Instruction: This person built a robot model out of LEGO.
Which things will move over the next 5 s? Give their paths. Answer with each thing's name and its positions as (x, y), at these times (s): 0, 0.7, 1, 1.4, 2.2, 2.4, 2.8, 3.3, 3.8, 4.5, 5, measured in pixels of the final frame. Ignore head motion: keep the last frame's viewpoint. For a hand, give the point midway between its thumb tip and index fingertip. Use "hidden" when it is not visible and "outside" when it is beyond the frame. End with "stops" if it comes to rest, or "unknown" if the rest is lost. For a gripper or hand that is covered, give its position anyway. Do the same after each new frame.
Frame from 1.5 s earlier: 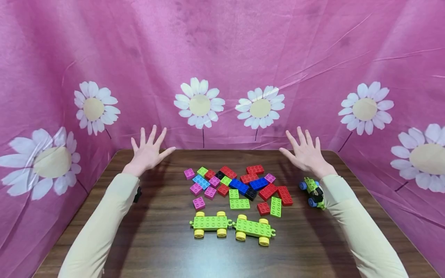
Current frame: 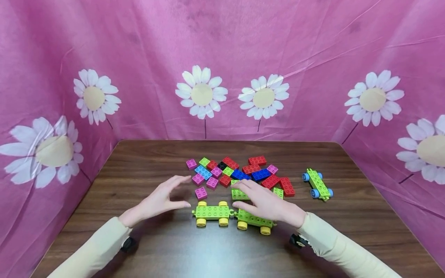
small pink square brick: (212, 182) (212, 182) (212, 182) (212, 182) (212, 185) (212, 185) (213, 184) (215, 196) (216, 207) stops
left hand: (194, 194) (203, 215) (203, 216) (203, 218) (204, 218) (202, 217) stops
right hand: (236, 199) (227, 216) (225, 216) (222, 198) (214, 188) (215, 188) (215, 187) (217, 200) (217, 211) stops

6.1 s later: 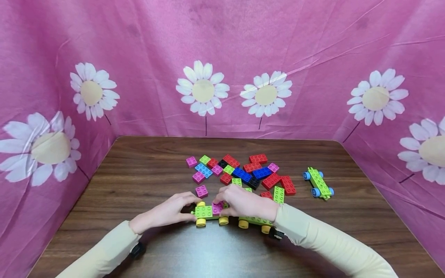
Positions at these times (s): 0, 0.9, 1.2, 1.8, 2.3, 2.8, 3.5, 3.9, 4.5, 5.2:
lime green rectangular brick: (279, 195) (279, 195) (279, 195) (279, 195) (279, 195) (279, 198) (282, 201) (284, 202) (263, 187) (228, 197)
right hand: (218, 213) (219, 213) (219, 213) (221, 211) (255, 188) (285, 198) (289, 209) (293, 208) (271, 193) (233, 200)

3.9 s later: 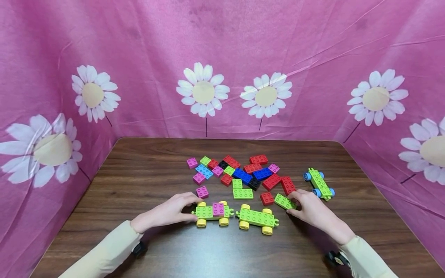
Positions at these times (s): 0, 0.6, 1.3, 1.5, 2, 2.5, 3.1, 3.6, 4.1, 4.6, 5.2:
lime green rectangular brick: (284, 202) (263, 188) (228, 197) (220, 201) (215, 207) stops
right hand: (293, 208) (271, 194) (234, 201) (226, 206) (220, 211) stops

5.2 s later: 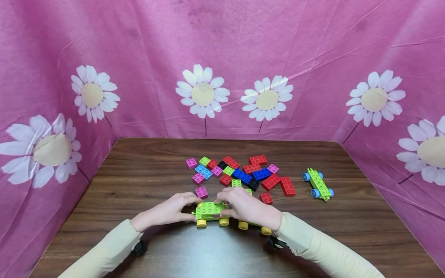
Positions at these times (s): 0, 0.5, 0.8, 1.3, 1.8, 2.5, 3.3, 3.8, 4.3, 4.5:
small red square brick: (225, 179) (225, 179) (225, 179) (225, 179) (224, 181) (223, 181) (218, 203) stops
right hand: (220, 213) (221, 211) (227, 182) (228, 182) (227, 185) (225, 184) (220, 207) stops

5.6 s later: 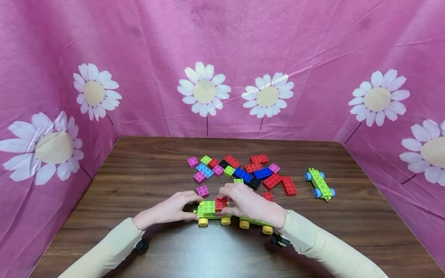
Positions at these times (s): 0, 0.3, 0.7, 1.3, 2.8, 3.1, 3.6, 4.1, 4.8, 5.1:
green toy car base with yellow wheels: (214, 214) (214, 214) (213, 212) (209, 209) (177, 182) stops
green toy car base with yellow wheels: (256, 221) (256, 221) (256, 221) (256, 221) (253, 217) (249, 217) (241, 217) (230, 216) (225, 216) (225, 216)
lime green rectangular brick: (213, 206) (213, 206) (212, 205) (209, 202) (174, 176) stops
small red square brick: (220, 204) (221, 204) (220, 203) (216, 201) (180, 172) stops
left hand: (206, 212) (206, 212) (205, 211) (203, 211) (168, 184) (164, 184) (176, 201) (207, 214) (218, 220) (218, 220)
right hand: (223, 209) (223, 209) (221, 208) (230, 206) (260, 223) (256, 222) (247, 221) (236, 221) (231, 221) (236, 213)

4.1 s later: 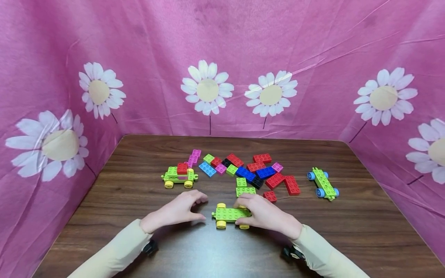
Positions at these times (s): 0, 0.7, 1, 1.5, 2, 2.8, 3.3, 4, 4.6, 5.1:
small pink square brick: (277, 167) (277, 167) (277, 167) (277, 167) (277, 167) (279, 167) (274, 161) (237, 204) (233, 209) (234, 209)
left hand: (209, 212) (220, 218) stops
right hand: (238, 220) (233, 220) (238, 211) (278, 165) (283, 168) (285, 169) (280, 164) (239, 208) (234, 214) (236, 213)

